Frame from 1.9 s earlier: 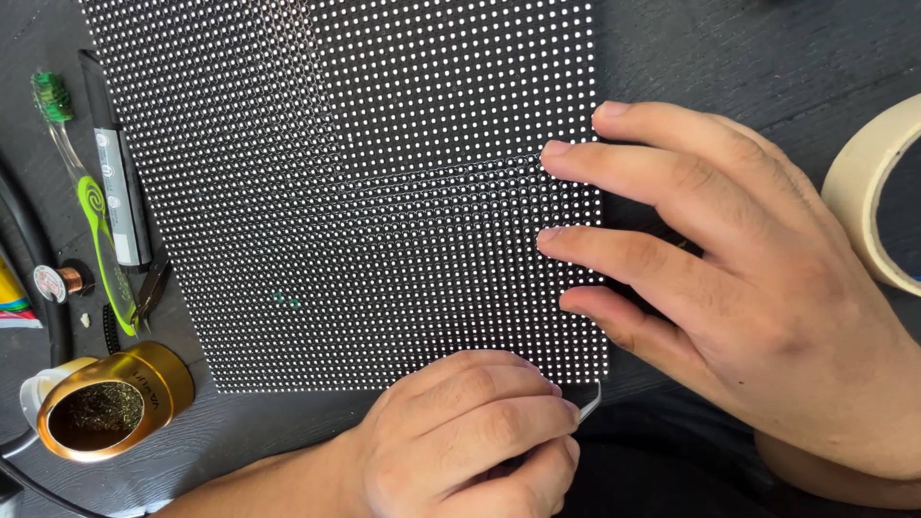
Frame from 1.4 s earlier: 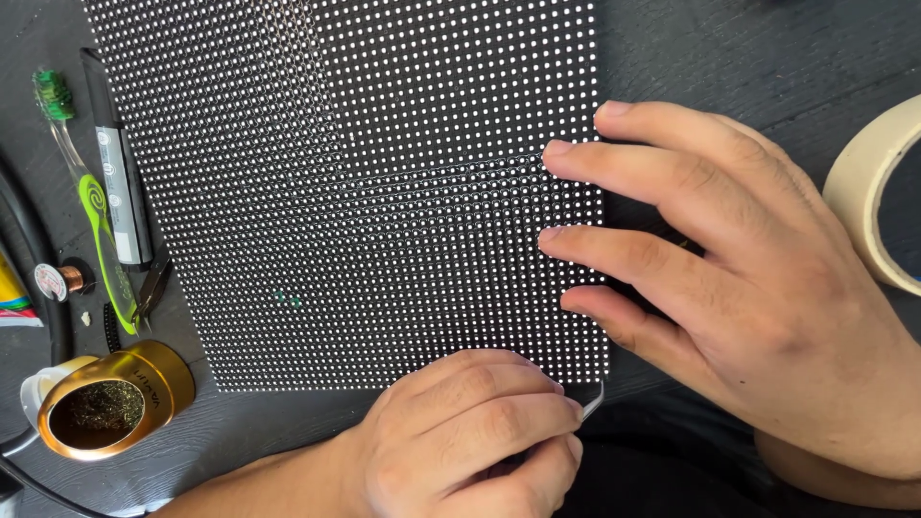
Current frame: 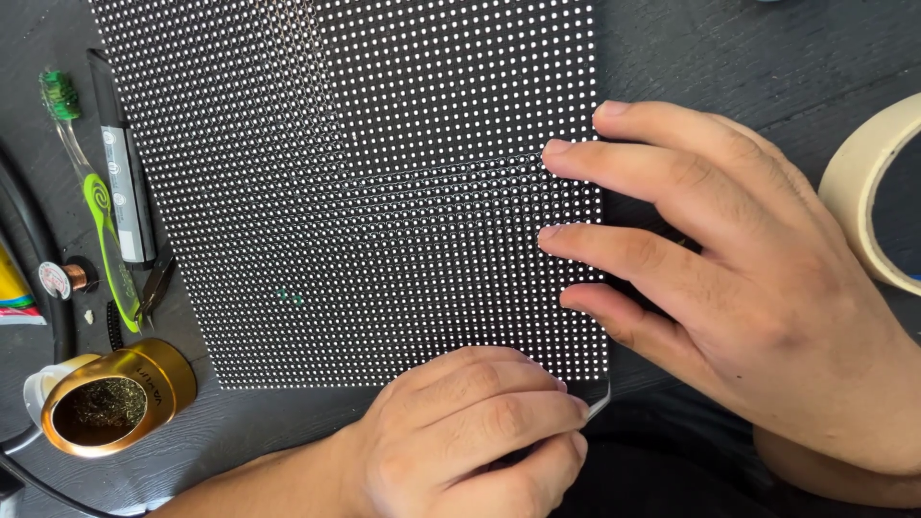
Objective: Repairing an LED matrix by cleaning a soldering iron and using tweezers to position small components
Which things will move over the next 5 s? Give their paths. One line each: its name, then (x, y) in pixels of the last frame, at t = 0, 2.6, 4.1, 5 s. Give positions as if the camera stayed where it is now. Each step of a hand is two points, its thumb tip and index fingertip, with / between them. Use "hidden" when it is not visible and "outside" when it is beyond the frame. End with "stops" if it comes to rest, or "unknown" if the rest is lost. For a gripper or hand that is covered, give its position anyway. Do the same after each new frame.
silver curved tweezers: (597, 407) (316, 207) stops
black tweezers: (157, 282) hidden (498, 402) (465, 381)
left hand: (581, 430)/(565, 443) outside (420, 383)/(476, 368) (462, 387)/(487, 371)
right hand: (563, 293)/(555, 237) outside/(763, 478) (615, 457)/(628, 436) (580, 475)/(633, 432)

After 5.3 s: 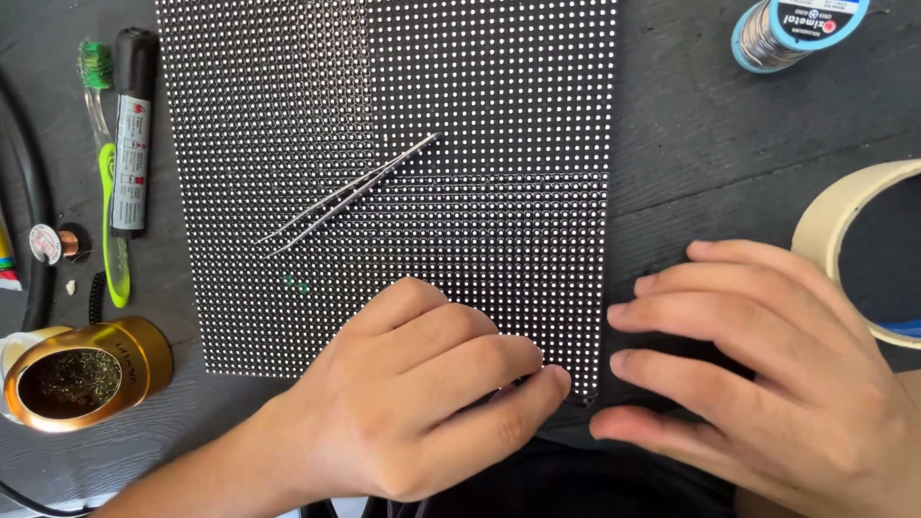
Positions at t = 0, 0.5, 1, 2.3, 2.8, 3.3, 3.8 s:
black tweezers: (527, 378) (535, 376) (547, 383) (536, 377) (549, 386) hidden hidden
left hand: (548, 382)/(553, 384) (552, 370)/(556, 378) (558, 388)/(569, 387) (570, 364)/(566, 376) (590, 372)/(580, 379) (651, 426)/(587, 450) (704, 495)/(662, 444)
right hand: (590, 424)/(624, 370) (594, 423)/(624, 363) (593, 432)/(609, 370) (584, 372)/(569, 308) (582, 371)/(580, 319) (592, 390)/(597, 340) (669, 395)/(609, 363)

